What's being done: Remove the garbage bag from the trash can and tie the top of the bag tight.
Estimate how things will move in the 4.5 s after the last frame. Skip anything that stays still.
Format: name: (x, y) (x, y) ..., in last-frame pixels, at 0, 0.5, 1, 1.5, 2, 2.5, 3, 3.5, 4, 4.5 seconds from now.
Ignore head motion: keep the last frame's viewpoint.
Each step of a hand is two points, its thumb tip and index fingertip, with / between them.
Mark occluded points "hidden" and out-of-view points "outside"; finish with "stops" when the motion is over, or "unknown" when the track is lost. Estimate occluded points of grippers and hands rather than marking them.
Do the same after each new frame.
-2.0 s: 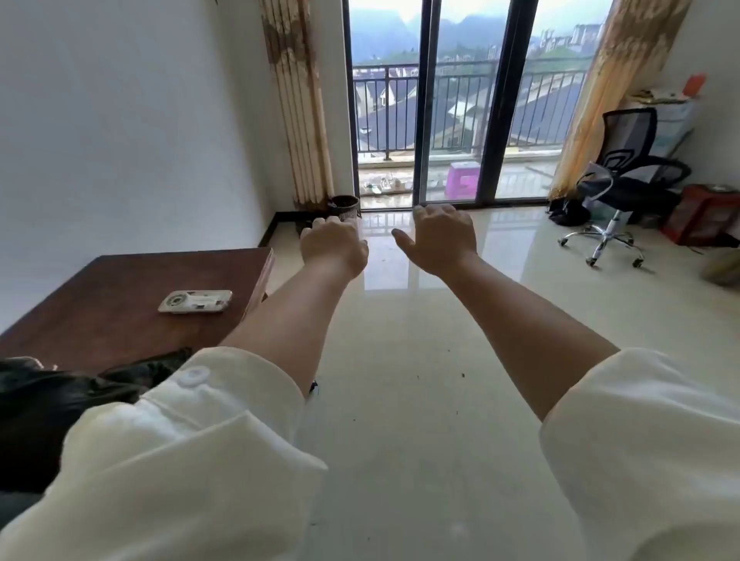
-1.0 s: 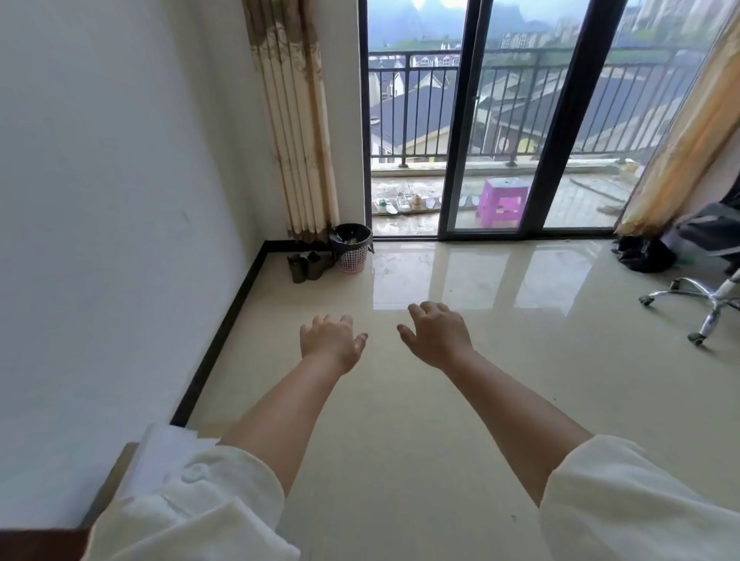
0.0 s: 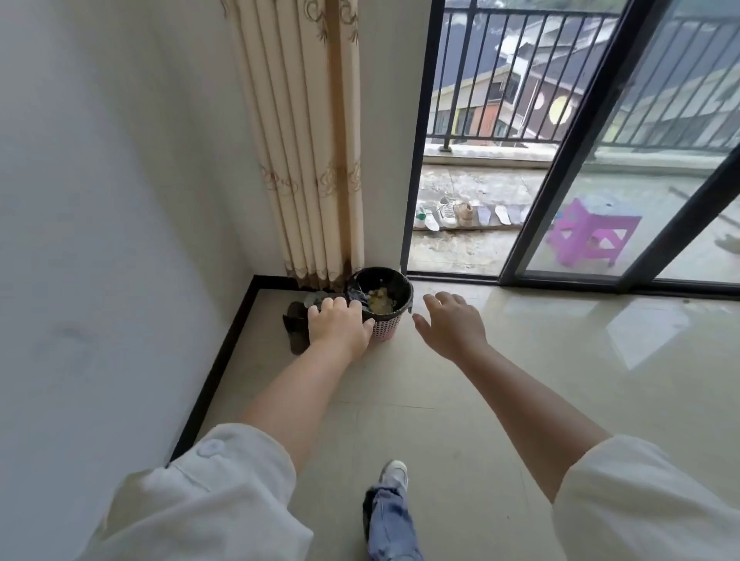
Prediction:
left hand: (371, 317)/(352, 306) (353, 244)/(344, 245) (359, 309)/(355, 307) (368, 315)/(363, 318) (369, 308)/(367, 309) (373, 314)/(370, 314) (374, 312)/(370, 310) (371, 307)/(368, 310) (337, 295)/(335, 297) (354, 277)/(352, 276)
right hand: (416, 313)/(426, 300) (383, 253)/(391, 254) (384, 311)/(389, 311) (376, 318)/(380, 323) (378, 303)/(380, 310) (386, 305)/(390, 309) (382, 314)/(387, 310) (383, 302)/(386, 304) (406, 303)/(407, 298) (414, 296)/(418, 290)

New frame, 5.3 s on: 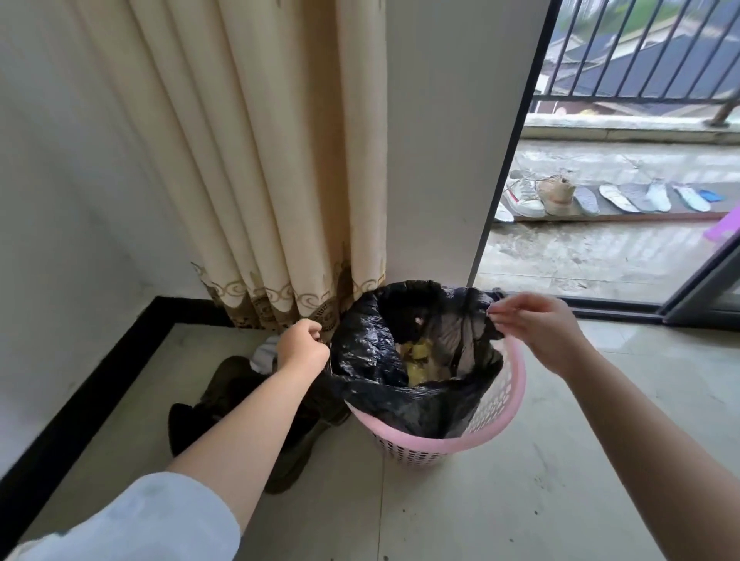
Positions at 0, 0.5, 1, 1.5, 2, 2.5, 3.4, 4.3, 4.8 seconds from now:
black garbage bag with food scraps: (416, 359) (406, 359) (413, 355) (443, 282) (722, 356) outside outside outside outside
left hand: (314, 346)/(316, 326) (310, 368)/(307, 368) (304, 213)/(324, 224) outside outside (736, 459)/(713, 428) (642, 471)/(649, 520) (565, 540)/(578, 558) (600, 508)/outside
right hand: (505, 319)/(493, 310) (521, 350)/(525, 354) (507, 195)/(500, 192) outside unknown

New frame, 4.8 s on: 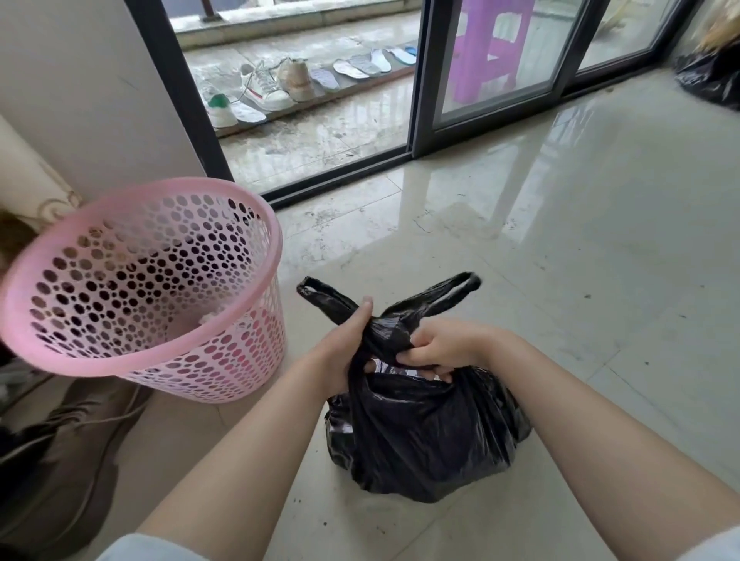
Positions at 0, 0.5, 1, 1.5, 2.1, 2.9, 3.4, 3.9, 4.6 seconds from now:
black garbage bag with food scraps: (424, 422) (430, 419) (434, 390) (438, 394) (440, 379) (443, 402) (446, 393) (438, 391) (408, 408)
left hand: (379, 298)/(390, 341) (408, 364)/(399, 353) (382, 289)/(395, 280) (365, 319)/(360, 296) (329, 239)/(353, 274) (357, 316)/(343, 351) (392, 339)/(372, 343) (390, 302)/(385, 332) (423, 289)/(418, 323)
right hand: (394, 355)/(422, 370) (432, 339)/(437, 346) (415, 298)/(413, 302) (428, 308)/(417, 305) (512, 210)/(524, 241) (529, 309)/(547, 331) (496, 310)/(492, 328) (489, 289)/(489, 312) (458, 303)/(458, 322)

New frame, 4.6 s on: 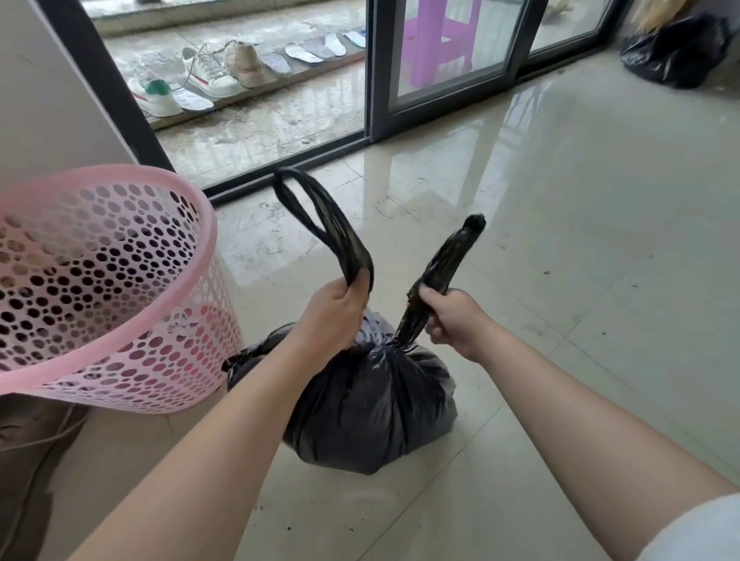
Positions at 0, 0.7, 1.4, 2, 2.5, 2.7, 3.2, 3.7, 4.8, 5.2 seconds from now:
black garbage bag with food scraps: (364, 399) (348, 407) (364, 398) (342, 394) (346, 403) (358, 409) (382, 413) (383, 417) (381, 447) (371, 454)
left hand: (372, 271)/(368, 308) (363, 335)/(330, 344) (334, 308)/(349, 315) (335, 325)/(346, 322) (351, 368)/(334, 354) (359, 375)/(336, 354) (309, 324)/(315, 321) (329, 334)/(332, 324) (345, 298)/(360, 314) (286, 343)/(287, 357)
right hand: (415, 286)/(414, 305) (419, 290)/(409, 288) (389, 311)/(396, 326) (363, 391)/(385, 412) (400, 341)/(356, 303) (392, 348)/(366, 346) (363, 345)/(363, 361) (384, 355)/(388, 363) (382, 341)/(374, 345) (386, 379)/(398, 392)

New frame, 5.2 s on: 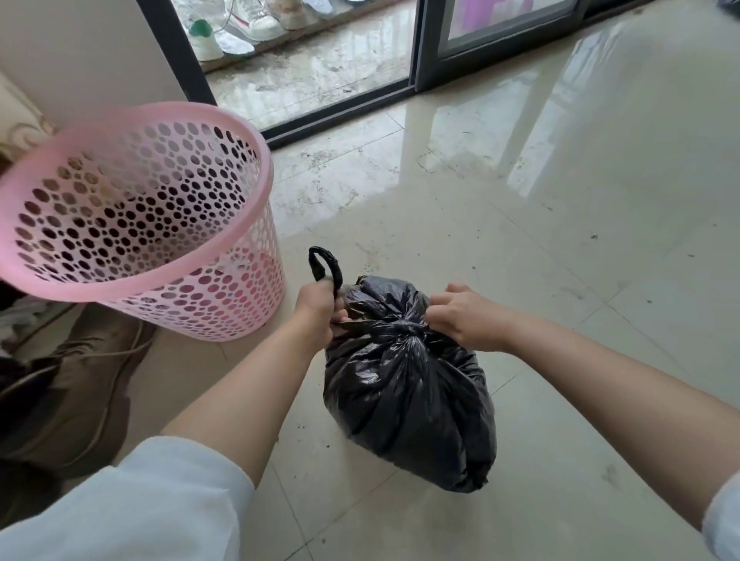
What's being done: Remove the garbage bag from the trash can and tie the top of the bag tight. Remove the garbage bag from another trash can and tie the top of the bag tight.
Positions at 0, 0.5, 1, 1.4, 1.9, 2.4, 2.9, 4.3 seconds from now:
black garbage bag with food scraps: (408, 385) (410, 384) (416, 371) (412, 378) (478, 273) outside hidden hidden
left hand: (332, 281)/(335, 292) (342, 287)/(354, 302) (417, 211)/(416, 218) (464, 158)/(443, 182) outside unknown
right hand: (425, 321)/(436, 334) (435, 329)/(441, 335) (465, 287)/(456, 290) (498, 227)/(484, 214) outside unknown

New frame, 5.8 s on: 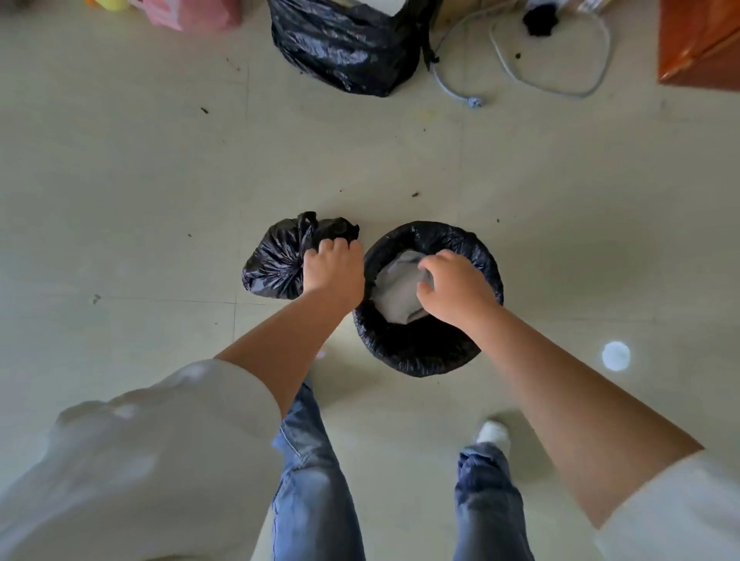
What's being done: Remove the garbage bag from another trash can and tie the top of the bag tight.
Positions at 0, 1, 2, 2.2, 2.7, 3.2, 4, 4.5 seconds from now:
black garbage bag with food scraps: (294, 257) (300, 294) stops
black garbage bag with white paper: (425, 301) (423, 302) (422, 300) (422, 307) (423, 303) (420, 288) (417, 296) (406, 300)
left hand: (350, 268)/(348, 249) (431, 373)/(417, 353) (439, 361)/(433, 356) (426, 372)/(418, 365) (406, 361)/(404, 368) (353, 367)/(350, 351) (342, 359)/(334, 354) (339, 317)/(334, 298)
right hand: (422, 277)/(419, 263) (451, 375)/(442, 350) (449, 351)/(442, 332) (456, 361)/(457, 351) (446, 351)/(449, 334) (517, 298)/(520, 285) (463, 289)/(468, 275) (477, 239)/(466, 232)

